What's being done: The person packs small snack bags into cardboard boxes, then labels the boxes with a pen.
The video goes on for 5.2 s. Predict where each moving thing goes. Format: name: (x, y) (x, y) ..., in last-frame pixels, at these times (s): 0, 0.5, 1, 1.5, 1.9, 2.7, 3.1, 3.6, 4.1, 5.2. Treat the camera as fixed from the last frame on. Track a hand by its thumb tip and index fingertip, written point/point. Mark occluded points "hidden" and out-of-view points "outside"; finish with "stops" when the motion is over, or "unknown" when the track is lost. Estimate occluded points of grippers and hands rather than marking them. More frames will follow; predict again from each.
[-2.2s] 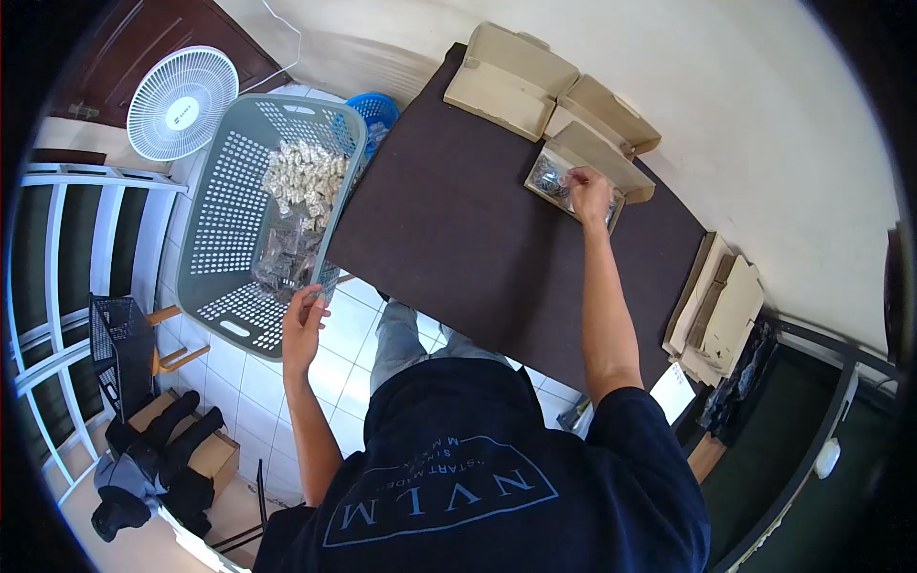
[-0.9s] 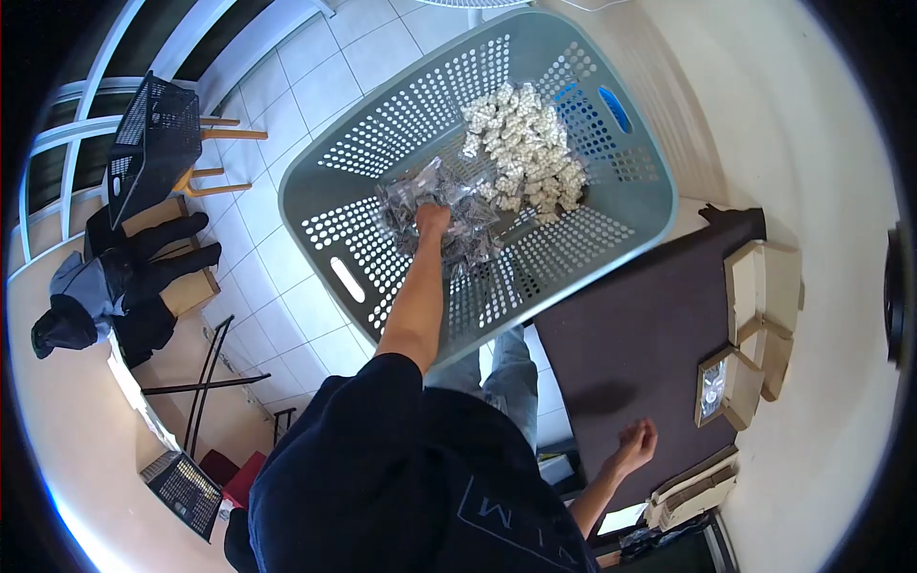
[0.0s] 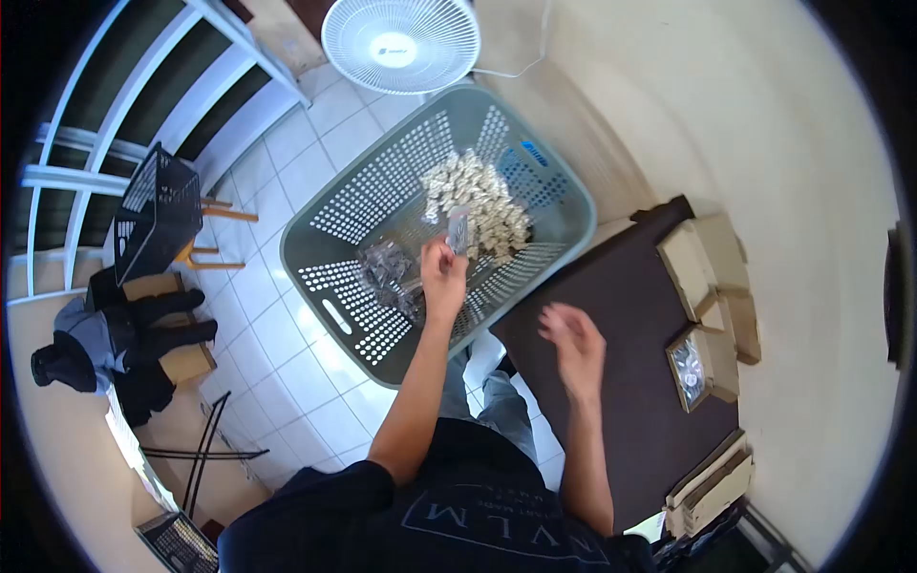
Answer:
clear zip bag of dark snacks with round sticker: (457, 233) (657, 400) (716, 461) (727, 484) (732, 480) (721, 469) (711, 467) (706, 473) (706, 462) (647, 476)
left hand: (461, 257)/(451, 261) (637, 422)/(637, 406) (736, 456)/(730, 450) (752, 488)/(746, 477) (743, 497)/(752, 478) (726, 490)/(738, 465) (717, 488)/(731, 462) (723, 477)/(731, 462) (724, 457)/(721, 456) (670, 456)/(663, 457)
right hand: (553, 321)/(555, 307) (683, 409)/(675, 395) (730, 481)/(733, 471) (740, 499)/(741, 493) (734, 496)/(738, 490) (724, 489)/(730, 481) (718, 484)/(722, 479) (716, 485)/(718, 478) (705, 478)/(709, 473) (675, 473)/(675, 466)

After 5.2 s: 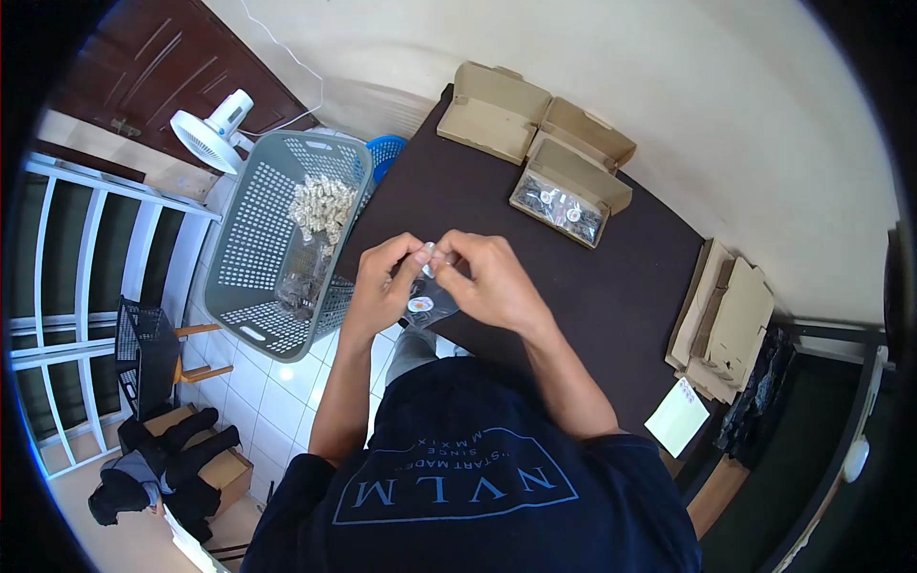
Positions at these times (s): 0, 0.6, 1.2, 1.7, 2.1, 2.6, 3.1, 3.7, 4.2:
clear zip bag of dark snacks with round sticker: (428, 294) (425, 285) (490, 242) (575, 202) (570, 200) stops
left hand: (424, 254)/(423, 261) (413, 240)/(417, 253) (435, 226)/(433, 213) (373, 282)/(374, 274) (366, 291)/(368, 283) (362, 291)/(364, 287) (291, 289)/(293, 283) (305, 298)/(301, 300) (316, 283)/(314, 296)
right hand: (437, 266)/(443, 262) (454, 288)/(465, 285) (498, 252)/(497, 248) (572, 206)/(583, 201) (568, 208)/(584, 188) (533, 204)/(560, 192) (538, 196)/(565, 188) (535, 203)/(555, 200) (485, 309)/(494, 311)

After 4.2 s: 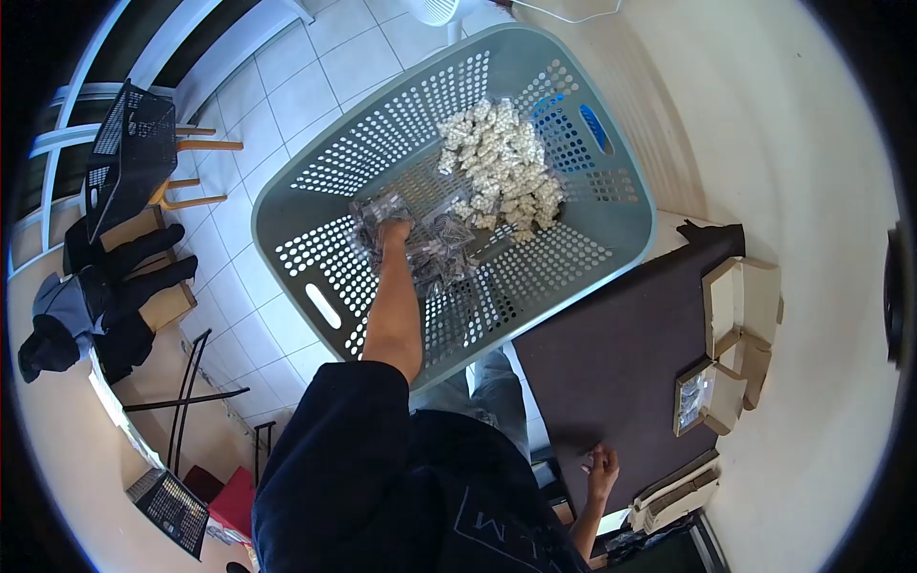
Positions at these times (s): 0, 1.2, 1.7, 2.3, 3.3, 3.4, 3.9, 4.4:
clear zip bag of dark snacks with round sticker: (384, 215) (410, 197) (625, 363) (666, 525) (687, 542) stops
left hand: (413, 221)/(396, 228) (411, 198)/(405, 202) (608, 381)/(598, 392) (676, 521)/(679, 513) (705, 541)/(704, 531) (704, 543)/(704, 533) (701, 530)/(699, 525) (702, 536)/(703, 520)
right hand: (599, 447)/(599, 443) (602, 450)/(601, 448) (648, 431)/(648, 404) (661, 530)/(672, 516) (677, 544)/(685, 541) stops

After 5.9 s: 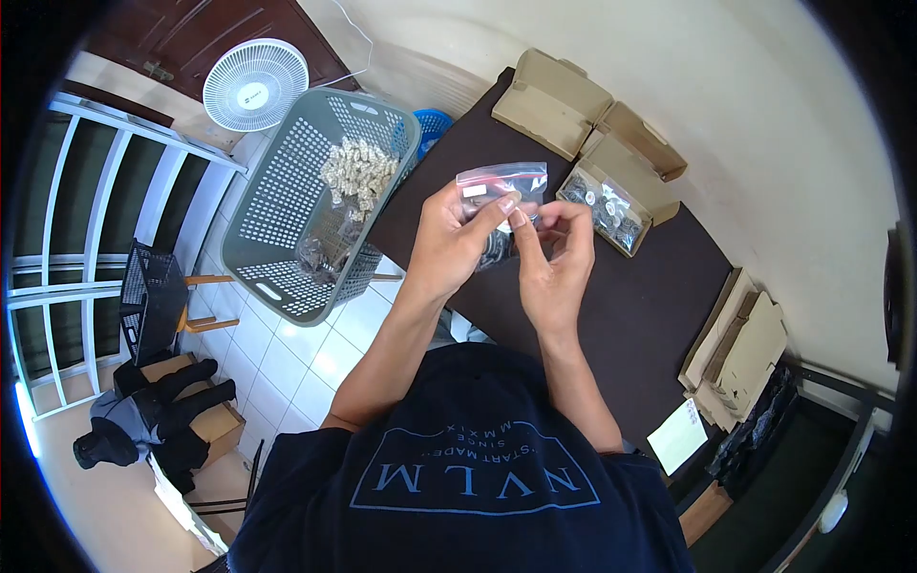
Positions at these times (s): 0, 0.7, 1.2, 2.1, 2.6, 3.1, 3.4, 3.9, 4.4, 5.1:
clear zip bag of dark snacks with round sticker: (502, 213) (518, 213) (517, 216) (518, 240) (484, 283) (459, 278) (414, 236) (502, 156) (564, 130) (552, 125)
left hand: (513, 199)/(513, 187) (515, 224)/(517, 212) (511, 224)/(520, 217) (495, 207)/(503, 213) (484, 250)/(477, 259) (448, 232)/(444, 250) (382, 194)/(392, 211) (397, 203)/(393, 183) (317, 263)/(317, 253) (301, 239)/(305, 238)
right hand: (523, 214)/(536, 220) (541, 216)/(537, 211) (526, 220)/(520, 213) (517, 250)/(515, 237) (492, 262)/(495, 258) (486, 287)/(495, 286) (508, 291)/(526, 301) (514, 167)/(514, 156) (566, 120)/(562, 111) (555, 138)/(556, 121)

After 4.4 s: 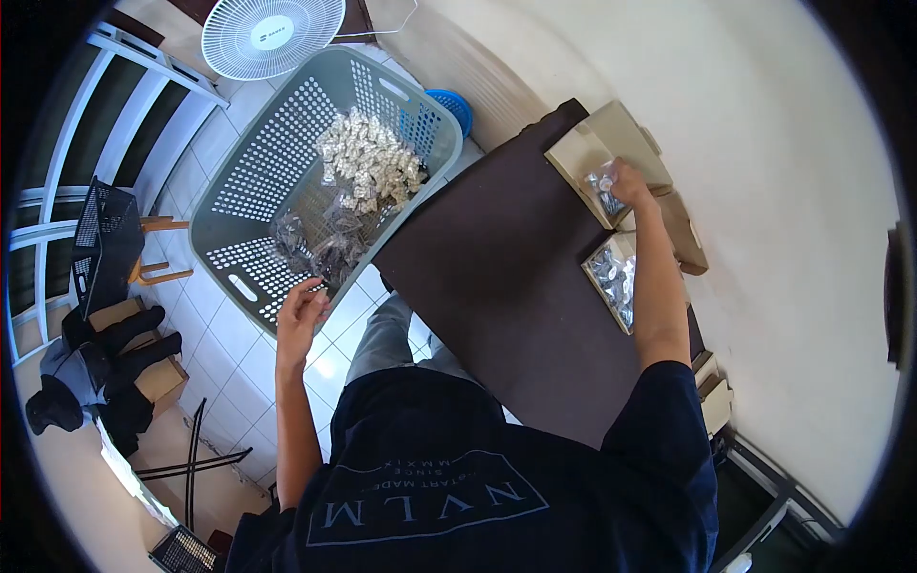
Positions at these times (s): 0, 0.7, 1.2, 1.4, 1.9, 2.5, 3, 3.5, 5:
clear zip bag of dark snacks with round sticker: hidden hidden (282, 229) (285, 229) (278, 196) (409, 285) (573, 386) (595, 396) (623, 404)
left hand: (320, 297)/(319, 280) (294, 246)/(297, 242) (290, 238)/(293, 239) (292, 225)/(293, 224) (269, 187)/(275, 197) (278, 272)/(354, 232) (576, 352)/(572, 355) (619, 382)/(620, 371) (611, 430)/(635, 365)
right hand: (614, 180)/(612, 168) (599, 198)/(605, 180) (563, 241)/(568, 233) (518, 309)/(522, 304) (473, 269)/(479, 260) (435, 305)/(443, 292) (564, 401)/(578, 395) (581, 420)/(598, 406) (643, 407)/(664, 388)

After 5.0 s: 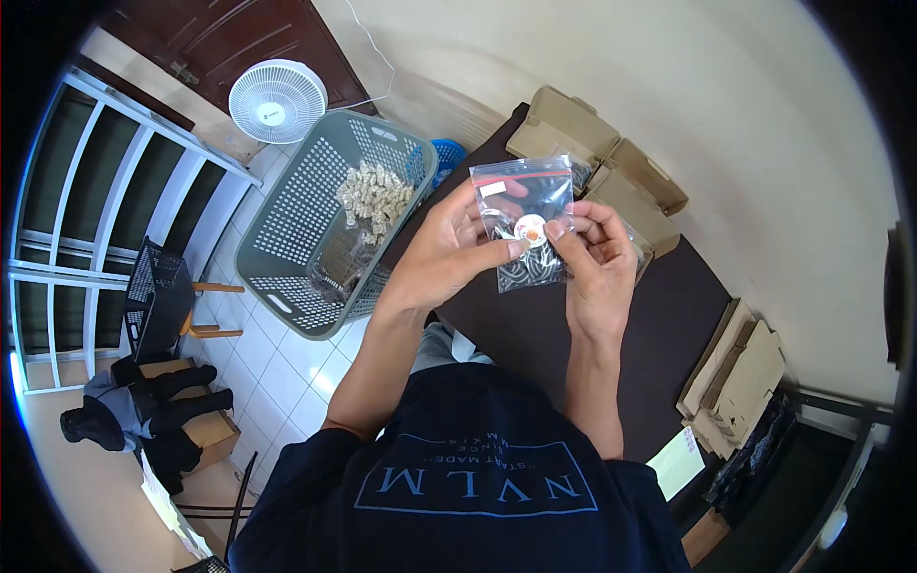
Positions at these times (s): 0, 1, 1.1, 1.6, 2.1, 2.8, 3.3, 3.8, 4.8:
clear zip bag of dark snacks with round sticker: (526, 225) (515, 224) (515, 223) (495, 218) (476, 210) (445, 186) (434, 174) (425, 184) (451, 176)
left hand: (522, 251)/(518, 186) (503, 248)/(516, 194) (499, 248)/(513, 195) (485, 240)/(499, 195) (469, 225)/(469, 205) (431, 193)/(444, 173) (436, 157)/(435, 161) (425, 171)/(416, 181) (447, 158)/(441, 169)
right hand: (551, 226)/(568, 206) (535, 229)/(554, 220) (535, 228)/(553, 219) (510, 222)/(527, 217) (486, 220)/(502, 210) (470, 180)/(474, 179) (442, 170)/(441, 172) (430, 172)/(434, 178) (452, 182)/(456, 177)

